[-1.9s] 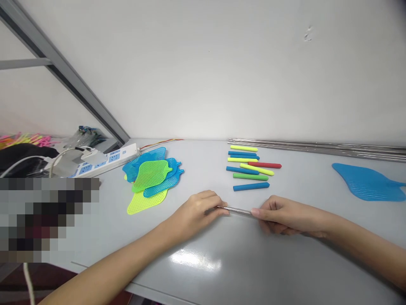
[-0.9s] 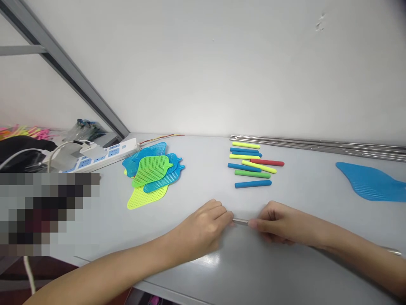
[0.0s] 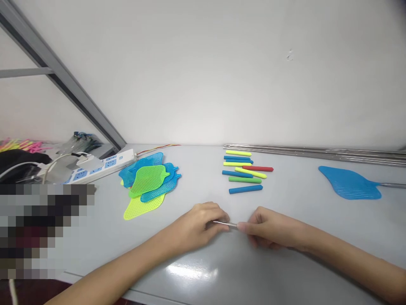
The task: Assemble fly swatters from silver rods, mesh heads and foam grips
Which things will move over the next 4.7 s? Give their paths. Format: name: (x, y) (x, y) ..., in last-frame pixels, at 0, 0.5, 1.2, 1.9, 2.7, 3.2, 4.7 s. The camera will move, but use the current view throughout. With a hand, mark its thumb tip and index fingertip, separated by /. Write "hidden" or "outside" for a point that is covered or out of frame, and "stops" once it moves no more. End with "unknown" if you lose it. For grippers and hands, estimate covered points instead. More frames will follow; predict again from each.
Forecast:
silver metal rod: (235, 225) (238, 222) (258, 224) (267, 226) (271, 228) (264, 212) (256, 211)
left hand: (228, 229)/(231, 225) (210, 188)/(227, 193) (209, 187)/(229, 197) (206, 182)/(229, 195) (222, 207)/(228, 200) (199, 174)/(203, 176) (222, 203)/(230, 188)
right hand: (238, 228)/(261, 251) (239, 222)/(260, 246) (241, 216)/(261, 242) (243, 213)/(256, 239) (245, 216)/(249, 235) (257, 219)/(261, 231) (250, 208)/(248, 219)

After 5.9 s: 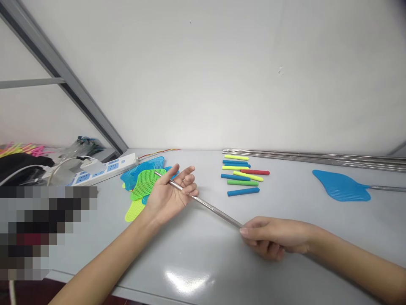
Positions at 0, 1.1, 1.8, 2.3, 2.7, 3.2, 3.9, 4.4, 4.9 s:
silver metal rod: (214, 210) (218, 228) (218, 230) (219, 231) (216, 228) (216, 219) stops
left hand: (180, 168)/(192, 168) (195, 190)/(206, 185) (198, 195)/(204, 197) (202, 197)/(207, 202) (203, 196)/(208, 200) (204, 192)/(213, 191) (202, 189)/(213, 185) (198, 188)/(210, 184) (194, 186)/(206, 183)
right hand: (241, 234)/(259, 247) (238, 248)/(262, 267) (238, 248)/(263, 268) (237, 248)/(263, 266) (237, 246)/(261, 262) (239, 235)/(263, 252) (239, 233)/(261, 249) stops

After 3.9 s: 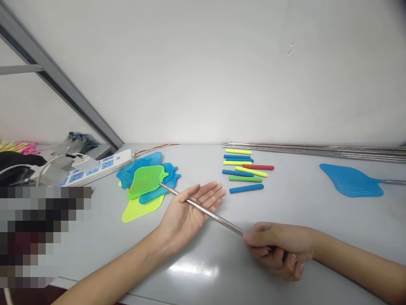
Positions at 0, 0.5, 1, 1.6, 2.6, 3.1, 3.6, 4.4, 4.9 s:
silver metal rod: (217, 218) (217, 218) (218, 217) (218, 218) (218, 217) (218, 227) (222, 239) stops
left hand: (202, 187)/(214, 183) (198, 186)/(211, 182) (193, 184)/(206, 180) (187, 182)/(198, 173) (182, 175)/(176, 179) (182, 183)/(173, 195) (182, 187)/(173, 200) (184, 192)/(173, 205) (182, 192)/(173, 206)
right hand: (243, 234)/(267, 251) (244, 235)/(266, 252) (243, 232)/(266, 252) (243, 233)/(266, 253) (242, 232)/(264, 254) (242, 242)/(262, 267) (242, 261)/(261, 286) (246, 270)/(264, 289) (244, 269)/(265, 289)

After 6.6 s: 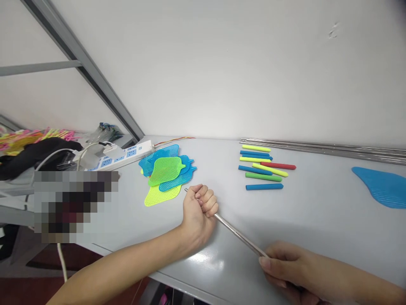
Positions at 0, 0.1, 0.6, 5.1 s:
silver metal rod: (240, 236) (241, 236) (242, 237) (243, 214)
smartphone with charging cable: (80, 205) (80, 205) (80, 205) (83, 194)
left hand: (204, 187)/(196, 200) (204, 187)/(197, 200) (206, 189)/(199, 202) (89, 175)/(90, 170)
right hand: (259, 262)/(277, 282) (258, 260)/(277, 281) (259, 260)/(277, 283) (258, 228)/(276, 251)

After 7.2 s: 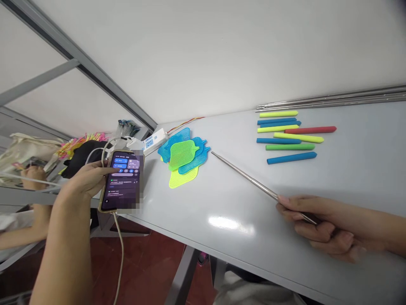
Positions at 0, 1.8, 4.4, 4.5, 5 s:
silver metal rod: (263, 187) (264, 187) (270, 169) (269, 164) (261, 161)
smartphone with charging cable: (121, 180) (121, 182) (165, 161) (165, 161) hidden
left hand: (122, 172)/(120, 163) (124, 165)/(122, 162) (220, 173)/(201, 135) (240, 168)/(216, 132) (251, 166)/(244, 153)
right hand: (277, 197)/(301, 220) (279, 198)/(303, 220) (284, 180)/(303, 206) (284, 174)/(297, 200) (299, 177)/(291, 191)

